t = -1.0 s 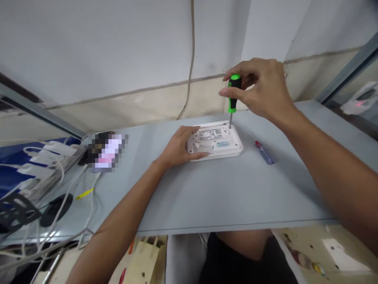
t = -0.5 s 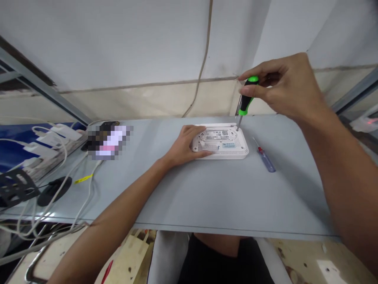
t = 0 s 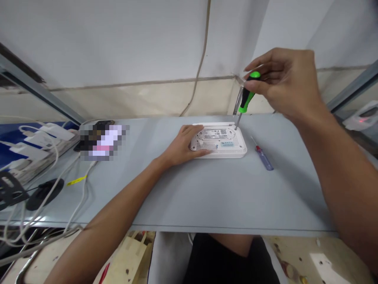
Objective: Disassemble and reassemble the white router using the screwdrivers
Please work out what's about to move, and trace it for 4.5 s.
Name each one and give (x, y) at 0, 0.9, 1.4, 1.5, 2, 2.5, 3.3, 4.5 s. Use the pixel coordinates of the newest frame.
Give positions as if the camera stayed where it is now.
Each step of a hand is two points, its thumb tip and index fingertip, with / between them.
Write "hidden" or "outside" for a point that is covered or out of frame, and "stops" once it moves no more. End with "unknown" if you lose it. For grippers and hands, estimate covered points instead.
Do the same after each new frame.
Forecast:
right hand: (239, 88)/(244, 76) (241, 92)/(235, 61) (242, 91)/(241, 70) (246, 85)/(239, 71) (260, 76)/(244, 69) (251, 85)/(241, 63) (247, 87)/(234, 71) (246, 92)/(241, 67)

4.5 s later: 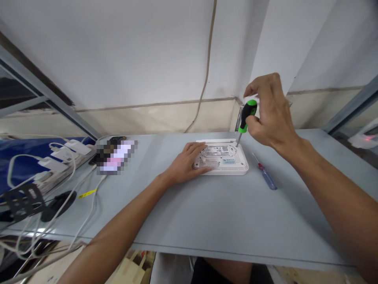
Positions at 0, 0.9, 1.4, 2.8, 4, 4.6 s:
green and black screwdriver: (244, 125) (246, 124) (245, 123) (245, 123) (234, 123) (223, 133)
left hand: (212, 169)/(211, 145) (213, 168)/(212, 145) (213, 168)/(211, 145) (212, 168)/(210, 145) (214, 174)/(222, 155) (214, 173)/(219, 150)
right hand: (246, 112)/(239, 93) (243, 107)/(247, 77) (240, 108)/(241, 83) (249, 118)/(239, 80) (234, 104)/(237, 98) (221, 120)/(224, 113)

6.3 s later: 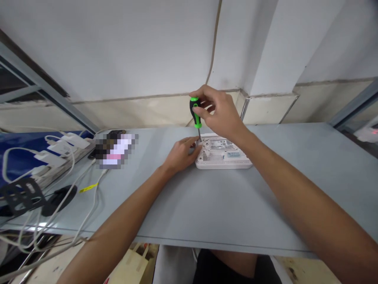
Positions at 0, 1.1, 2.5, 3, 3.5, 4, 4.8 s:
green and black screwdriver: (197, 121) (209, 108) (202, 141) (201, 139) (200, 140) (201, 135) (202, 133)
left hand: (200, 145)/(202, 139) (195, 144)/(200, 137) (202, 145)/(201, 146) (202, 148)/(210, 142) (202, 150)/(210, 148) (200, 147)/(201, 151) (201, 146)/(205, 136)
right hand: (195, 109)/(189, 101) (207, 92)/(202, 77) (197, 136)/(186, 135) (190, 121)/(183, 119) (185, 125)/(185, 124) (183, 112)/(185, 116) (193, 109)/(183, 109)

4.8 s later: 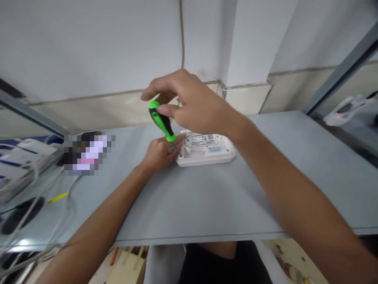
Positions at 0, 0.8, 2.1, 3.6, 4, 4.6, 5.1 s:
green and black screwdriver: (169, 133) (167, 136) (167, 138) (168, 136) (164, 135) (166, 124) (163, 137)
left hand: (180, 145)/(185, 135) (180, 146)/(186, 145) (181, 145)/(186, 138) (180, 146)/(178, 153) stops
right hand: (153, 108)/(142, 108) (143, 110)/(135, 87) (141, 109)/(128, 90) (157, 112)/(143, 111) (143, 123)/(138, 105) (127, 125)/(129, 97) (133, 124)/(133, 100)

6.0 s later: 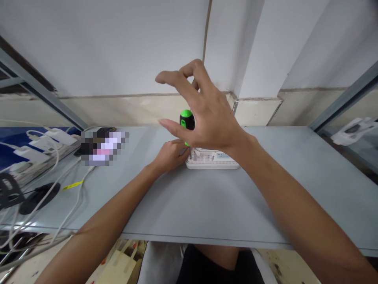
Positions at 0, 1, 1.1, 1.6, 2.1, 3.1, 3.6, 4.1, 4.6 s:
green and black screwdriver: (188, 136) (182, 137) (181, 137) (180, 134) (186, 124) (183, 124) (176, 128) (180, 127) (179, 127)
left hand: (189, 148)/(188, 152) (189, 148)/(188, 152) (188, 148)/(187, 152) (188, 148)/(189, 151) (189, 147)/(188, 152) (187, 148)/(188, 151) (188, 149)/(188, 150) (186, 149)/(188, 148) (188, 147)/(192, 145)
right hand: (167, 118)/(157, 84) (175, 108)/(163, 79) (166, 113)/(165, 91) (159, 119)/(161, 101) (187, 117)/(166, 108) (164, 122)/(166, 107) (171, 125)/(160, 106) (178, 134)/(155, 115) (171, 130)/(154, 110)

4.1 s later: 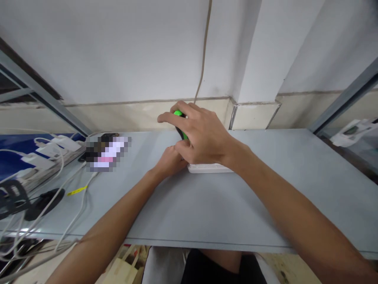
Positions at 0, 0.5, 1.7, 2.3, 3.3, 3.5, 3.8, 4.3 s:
green and black screwdriver: (184, 135) (183, 136) (198, 113) (196, 105) (256, 163) (258, 163) (257, 166) (260, 168)
left hand: (188, 154)/(190, 154) (190, 152)/(194, 150) (193, 160)/(208, 151) (192, 159)/(208, 147) (197, 158)/(208, 150) (198, 158)/(208, 151) (199, 159)/(214, 148) (227, 194)/(249, 175)
right hand: (181, 141)/(160, 123) (175, 138)/(158, 119) (199, 101)/(191, 85) (194, 96)/(191, 68) (245, 146)/(248, 145) (249, 143)/(248, 148) (248, 142)/(250, 142) (217, 163)/(205, 163)

